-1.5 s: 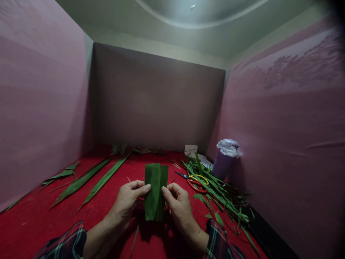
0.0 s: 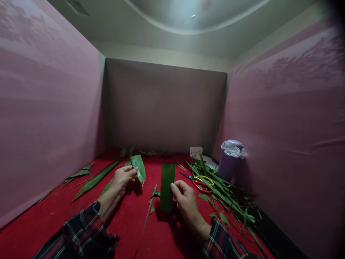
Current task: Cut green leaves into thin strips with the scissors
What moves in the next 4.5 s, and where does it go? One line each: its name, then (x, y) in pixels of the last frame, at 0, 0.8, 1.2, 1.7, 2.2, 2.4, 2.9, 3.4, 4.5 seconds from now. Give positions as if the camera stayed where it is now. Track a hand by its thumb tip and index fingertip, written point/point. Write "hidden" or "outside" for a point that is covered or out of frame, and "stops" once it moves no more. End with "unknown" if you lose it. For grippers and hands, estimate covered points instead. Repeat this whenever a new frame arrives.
rectangular green leaf piece: (167, 187) (160, 196) (162, 199) (163, 196) (164, 198) (163, 199) (160, 204) (159, 201) (162, 181)
left hand: (141, 168)/(137, 169) (163, 182)/(161, 187) (165, 184)/(165, 187) (165, 186)/(163, 189) (165, 189)/(167, 188) (165, 190)/(167, 189) (156, 176)/(155, 179) (160, 182)/(159, 184) (156, 193)/(170, 194)
right hand: (172, 183)/(173, 193) (164, 191)/(164, 198) (165, 192)/(166, 200) (165, 192)/(164, 197) (165, 192)/(165, 198) (165, 193)/(165, 198) (162, 199)/(163, 206) (163, 200)/(163, 206) (169, 189)/(168, 192)

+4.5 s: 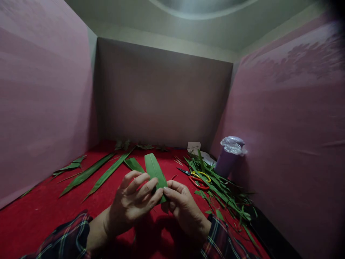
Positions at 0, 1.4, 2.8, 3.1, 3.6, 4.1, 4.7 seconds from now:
red and yellow handled scissors: (190, 174) (190, 174) (174, 179) (162, 196) stops
rectangular green leaf piece: (157, 178) (154, 181) (141, 170) (133, 163) (137, 165) stops
left hand: (150, 191)/(165, 193) (157, 183)/(158, 182) (145, 171)/(144, 170) (137, 164)/(131, 166) (141, 167)/(140, 166) stops
right hand: (165, 188)/(163, 190) (167, 182)/(165, 188) (168, 187)/(172, 181) (158, 218)/(164, 203) (154, 216)/(160, 202) (154, 218)/(160, 203) (151, 214)/(161, 205)

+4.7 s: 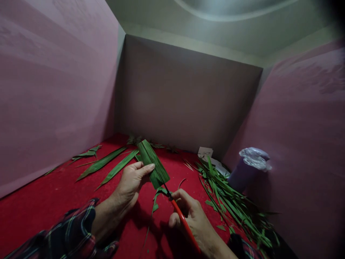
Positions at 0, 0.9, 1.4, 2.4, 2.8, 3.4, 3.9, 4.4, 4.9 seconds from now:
rectangular green leaf piece: (154, 164) (154, 164) (154, 165) (158, 169) (159, 169) (158, 169) (159, 171) (162, 175) (163, 178)
left hand: (157, 165)/(156, 165) (158, 165)/(156, 165) (158, 166)/(157, 167) (161, 169)/(160, 171) (161, 170)/(157, 175) (162, 171)/(158, 176) (163, 173)/(161, 176) (165, 176)/(164, 179) (167, 180)/(166, 182)
right hand: (164, 216)/(172, 207) (164, 212)/(172, 205) (164, 216)/(169, 207) (164, 211)/(171, 205) (166, 211)/(172, 205) (165, 216)/(169, 207) (169, 219)/(167, 206) (169, 217)/(166, 204) (167, 215)/(168, 194)

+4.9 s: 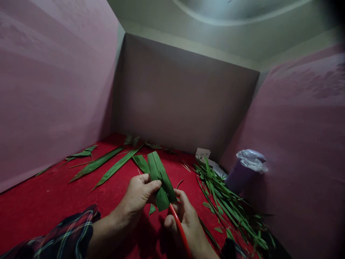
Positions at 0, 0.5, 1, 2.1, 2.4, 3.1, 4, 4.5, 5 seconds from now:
left hand: (165, 182)/(164, 184) (163, 181)/(164, 181) (158, 174)/(157, 178) (159, 173)/(154, 179) (158, 173)/(154, 180) (159, 174)/(156, 180) (160, 175)/(157, 180) (158, 171)/(157, 175) (160, 174)/(157, 179)
right hand: (164, 218)/(166, 196) (166, 215)/(163, 208) (165, 221)/(164, 212) (161, 223)/(162, 208) (162, 222)/(162, 209) (162, 221)/(164, 211) (163, 220)/(164, 199) (168, 219)/(163, 200) (167, 220)/(165, 202)

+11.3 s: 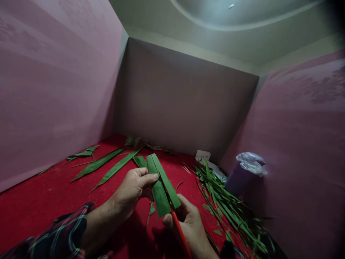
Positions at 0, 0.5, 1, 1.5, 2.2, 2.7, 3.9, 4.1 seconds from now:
rectangular green leaf piece: (162, 184) (162, 184) (163, 189) (163, 189) (160, 190) (161, 187) (163, 192) (164, 192)

